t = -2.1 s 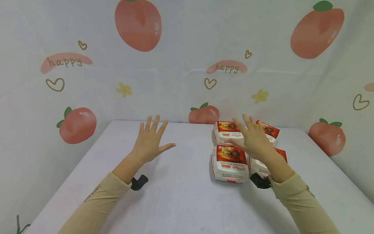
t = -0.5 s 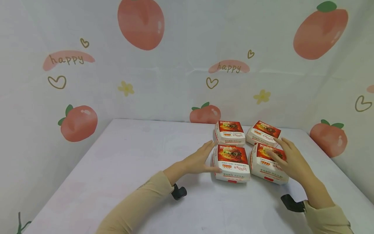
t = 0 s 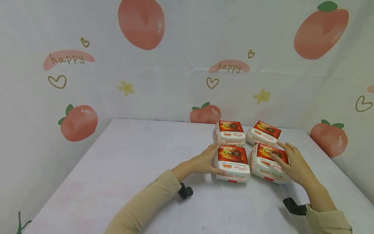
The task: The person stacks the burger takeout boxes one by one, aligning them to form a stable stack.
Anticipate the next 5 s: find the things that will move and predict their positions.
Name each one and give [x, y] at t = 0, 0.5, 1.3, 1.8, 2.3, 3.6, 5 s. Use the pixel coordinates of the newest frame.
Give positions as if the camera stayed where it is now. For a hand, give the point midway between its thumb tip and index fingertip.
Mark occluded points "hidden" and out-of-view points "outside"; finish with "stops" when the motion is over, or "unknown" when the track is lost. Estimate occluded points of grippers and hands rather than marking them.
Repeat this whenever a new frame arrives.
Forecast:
red and white burger box: [232, 163] [231, 163] [230, 162] [221, 158] [206, 155] [195, 157] [195, 157]
red and white burger box: [270, 163] [270, 163] [270, 163] [270, 163] [270, 163] [270, 163] [264, 156]
left hand: [224, 158] [225, 158] [223, 158] [214, 155] [198, 151] [185, 153] [182, 158]

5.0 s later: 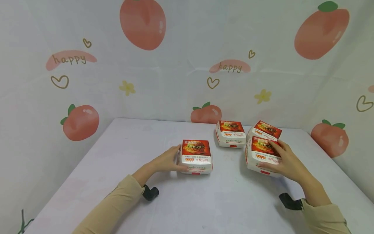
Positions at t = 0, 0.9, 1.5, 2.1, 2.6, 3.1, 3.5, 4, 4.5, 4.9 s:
red and white burger box: [264, 155] [252, 145] [238, 140] [227, 138] [216, 139] [209, 141] [204, 142] [200, 143] stops
right hand: [264, 153] [253, 143] [239, 140] [227, 138] [216, 139] [208, 140] [203, 141] [198, 142] stops

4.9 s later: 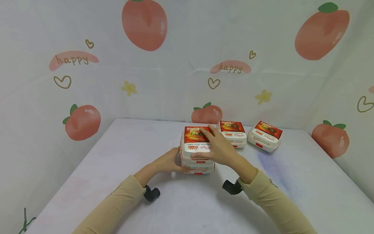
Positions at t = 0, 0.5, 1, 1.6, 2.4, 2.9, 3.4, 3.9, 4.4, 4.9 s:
left hand: [188, 160] [189, 161] [187, 157] [183, 148] stops
right hand: [196, 143] [195, 142] [195, 142] [196, 142] [231, 130] [258, 131] [271, 136] [268, 139] [269, 140] [272, 139]

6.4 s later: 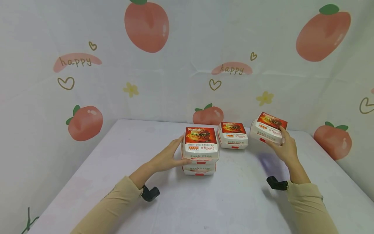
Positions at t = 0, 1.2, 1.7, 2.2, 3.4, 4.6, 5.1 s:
red and white burger box: [269, 129] [263, 121] [260, 119] [254, 117] [237, 117] [220, 123] [213, 127]
right hand: [274, 133] [270, 126] [267, 124] [262, 123] [245, 125] [228, 130] [221, 133]

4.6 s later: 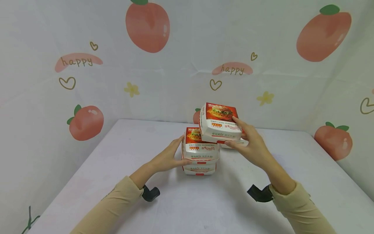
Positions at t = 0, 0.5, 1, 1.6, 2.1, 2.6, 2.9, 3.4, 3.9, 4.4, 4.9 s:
red and white burger box: [220, 124] [213, 127] [208, 129] [205, 130] stops
right hand: [229, 130] [221, 133] [216, 135] [213, 136] [211, 137] [210, 136] [210, 136] [209, 136] [209, 135] [214, 134] [235, 126]

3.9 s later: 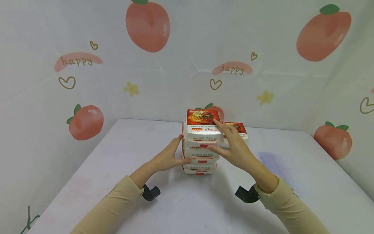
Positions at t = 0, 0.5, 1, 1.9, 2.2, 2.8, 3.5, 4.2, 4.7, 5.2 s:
red and white burger box: [235, 133] [235, 133] [235, 133] [235, 133] [235, 133] [235, 133] [236, 135] [239, 132] [242, 130] [244, 127]
left hand: [187, 146] [183, 139] [184, 134] unknown
right hand: [210, 135] [215, 133] [235, 126] [247, 132] [244, 135] [239, 138] [239, 138] [243, 136] [246, 133] [247, 130]

